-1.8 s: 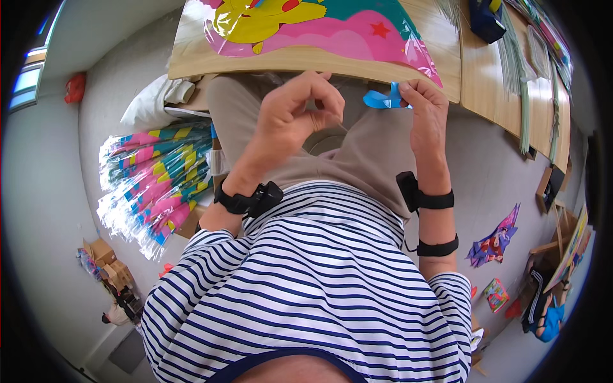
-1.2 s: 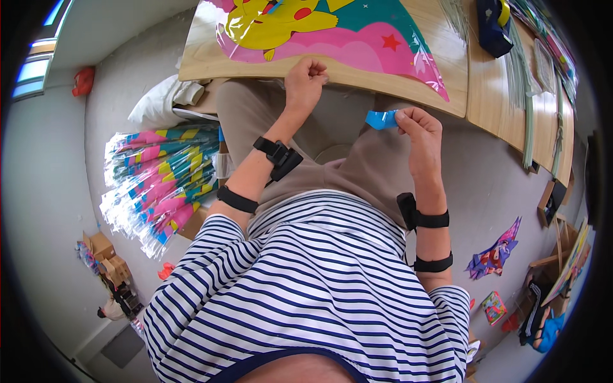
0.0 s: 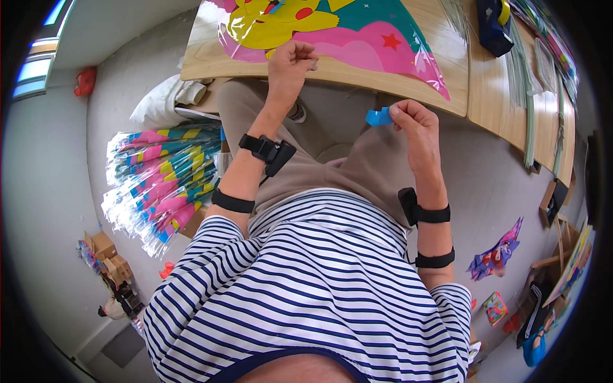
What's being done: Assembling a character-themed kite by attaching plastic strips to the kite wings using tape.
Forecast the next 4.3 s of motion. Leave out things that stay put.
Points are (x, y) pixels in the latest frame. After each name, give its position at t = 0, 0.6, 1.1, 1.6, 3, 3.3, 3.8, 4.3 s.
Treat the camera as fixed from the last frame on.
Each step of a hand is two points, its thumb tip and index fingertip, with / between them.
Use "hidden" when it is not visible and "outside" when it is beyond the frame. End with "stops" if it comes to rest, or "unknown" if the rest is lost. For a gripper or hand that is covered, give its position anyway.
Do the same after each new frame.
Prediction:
blue plastic ribbon strip: (379, 117) (392, 118) (404, 114) (404, 114) (410, 103) (424, 157) (430, 129) (430, 117)
piece of clear tape: (314, 67) (336, 87) (336, 82) (336, 84) hidden hidden hidden hidden
left hand: (313, 62)/(311, 50) (330, 82)/(334, 73) (331, 74)/(336, 71) (306, 61)/(306, 52) (405, 51)/(411, 38) (431, 82)/(439, 71) (427, 80)/(429, 71) (425, 120)/(436, 105)
right hand: (393, 109)/(391, 113) (377, 118)/(379, 120) (351, 122)/(350, 117) (351, 123)/(349, 117) (417, 163)/(417, 156) (459, 224)/(466, 210) (436, 127)/(429, 123) (435, 120)/(431, 125)

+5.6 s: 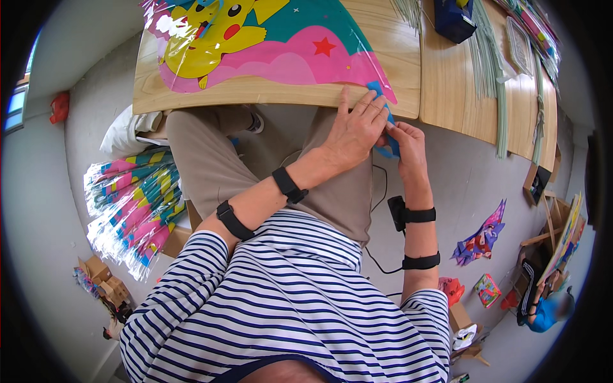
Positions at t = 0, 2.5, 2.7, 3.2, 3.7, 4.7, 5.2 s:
blue plastic ribbon strip: (387, 117) (371, 97) (371, 97) (371, 97) (370, 96) (368, 96) (379, 95)
right hand: (388, 123)/(382, 129) (474, 22)/(475, 24) (469, 15)/(469, 20) (470, 22)/(468, 25) (465, 34)/(465, 33) (456, 31)/(459, 33) (427, 48)/(427, 49)

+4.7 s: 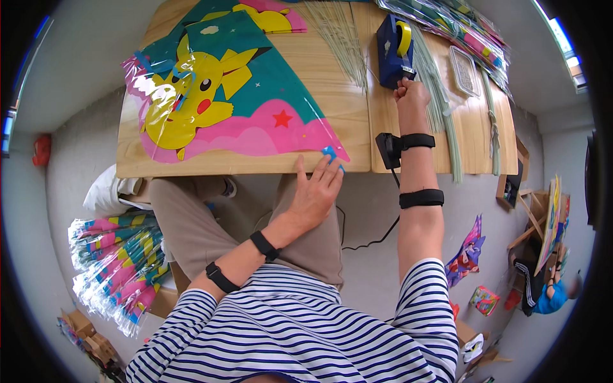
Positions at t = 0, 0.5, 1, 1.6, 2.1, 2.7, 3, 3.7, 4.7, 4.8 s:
pink and teal Pikachu kite sheet: (227, 98) (227, 98) (227, 98) (227, 98) (227, 98) (227, 98) (227, 98) (227, 98) (227, 98) (228, 110)
piece of clear tape: (406, 79) hidden hidden (329, 146) (328, 146) (329, 146) (329, 146) (330, 144) hidden hidden
left hand: (328, 191)/(339, 170) (332, 190)/(342, 169) (336, 185)/(343, 169) (340, 186)/(343, 171) (341, 186)/(344, 173) (339, 188)/(344, 174) stops
right hand: (403, 77)/(405, 79) (374, 104)/(374, 105) (333, 134)/(335, 137) (335, 132)/(335, 135) (335, 134)/(334, 137) (335, 134)/(333, 137) (335, 134)/(332, 137) (324, 109)/(323, 105) (334, 143)/(345, 142) (334, 141)/(346, 140)

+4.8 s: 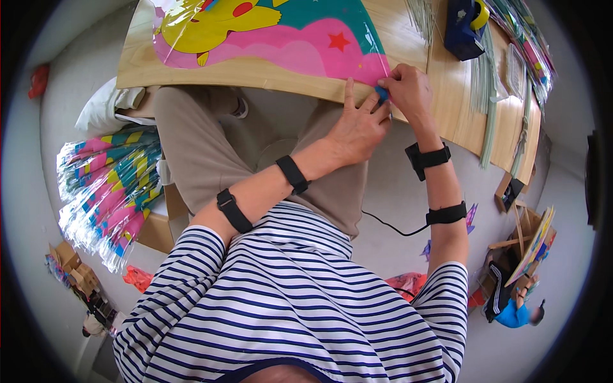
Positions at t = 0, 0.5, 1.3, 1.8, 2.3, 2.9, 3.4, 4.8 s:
blue plastic ribbon strip: (381, 94) (388, 104) stops
pink and teal Pikachu kite sheet: (269, 20) (269, 15) (256, 18) stops
piece of clear tape: hidden hidden (310, 111) (288, 96) (272, 87) (272, 93) (278, 82) (272, 93)
left hand: (373, 133)/(386, 118) (322, 106)/(329, 93) (267, 77)/(267, 70) (259, 76)/(258, 68) (261, 79)/(260, 76) (228, 70)/(224, 67) (236, 72)/(234, 70) (259, 101)/(256, 96)
right hand: (381, 83)/(393, 86) (387, 86)/(394, 88) (313, 101)/(317, 101) (293, 93)/(302, 93) (276, 81)/(282, 79) (277, 85)/(277, 72) (283, 82)/(282, 72) (285, 86)/(283, 80)

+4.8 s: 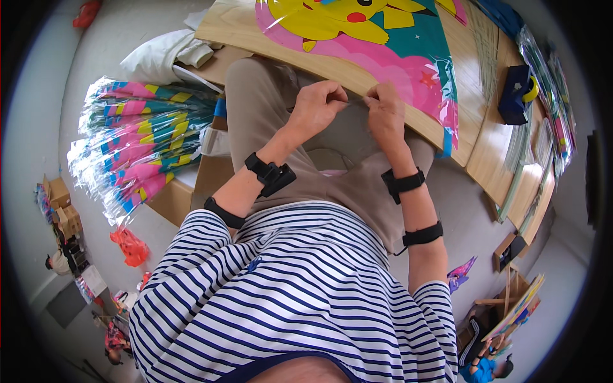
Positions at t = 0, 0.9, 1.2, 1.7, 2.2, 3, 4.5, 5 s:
pink and teal Pikachu kite sheet: (373, 33) (373, 33) (373, 33) (373, 33) (373, 33) (373, 33) (373, 33) (369, 18)
piece of clear tape: (355, 101) (369, 108) (368, 106) (369, 109) (364, 109) (357, 113) hidden hidden
left hand: (342, 105)/(340, 99) (359, 103)/(367, 100) (361, 101)/(361, 98) (361, 104)/(362, 101) (359, 109)/(362, 104) (353, 108)/(354, 109) (260, 44)/(256, 42) (267, 49)/(269, 43)
right hand: (368, 99)/(369, 94) (374, 109)/(377, 107) (373, 109)/(375, 102) (374, 105)/(371, 107) (367, 112)/(359, 112) (362, 115)/(365, 110) (348, 124)/(350, 132) (342, 128)/(341, 133)

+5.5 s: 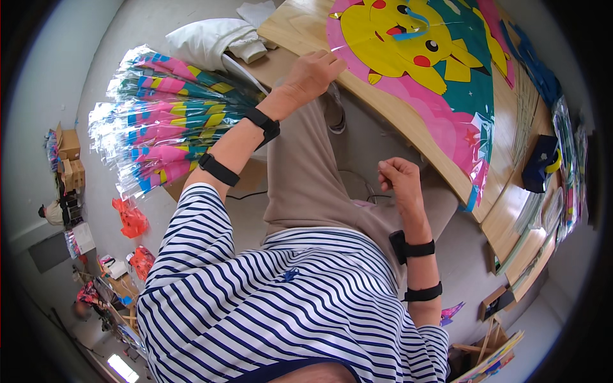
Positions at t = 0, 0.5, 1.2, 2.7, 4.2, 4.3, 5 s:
left hand: (333, 71)/(338, 67) (339, 73)/(341, 71) (336, 74)/(340, 71) (335, 69)/(342, 64) (383, 140)/(382, 124) (383, 141)/(382, 125) (371, 140)/(370, 138)
right hand: (381, 163)/(379, 170) (380, 163)/(378, 169) (379, 160)/(377, 168) (379, 163)/(377, 170) (397, 143)/(400, 143) (397, 144)/(399, 144) (395, 152)/(398, 157)

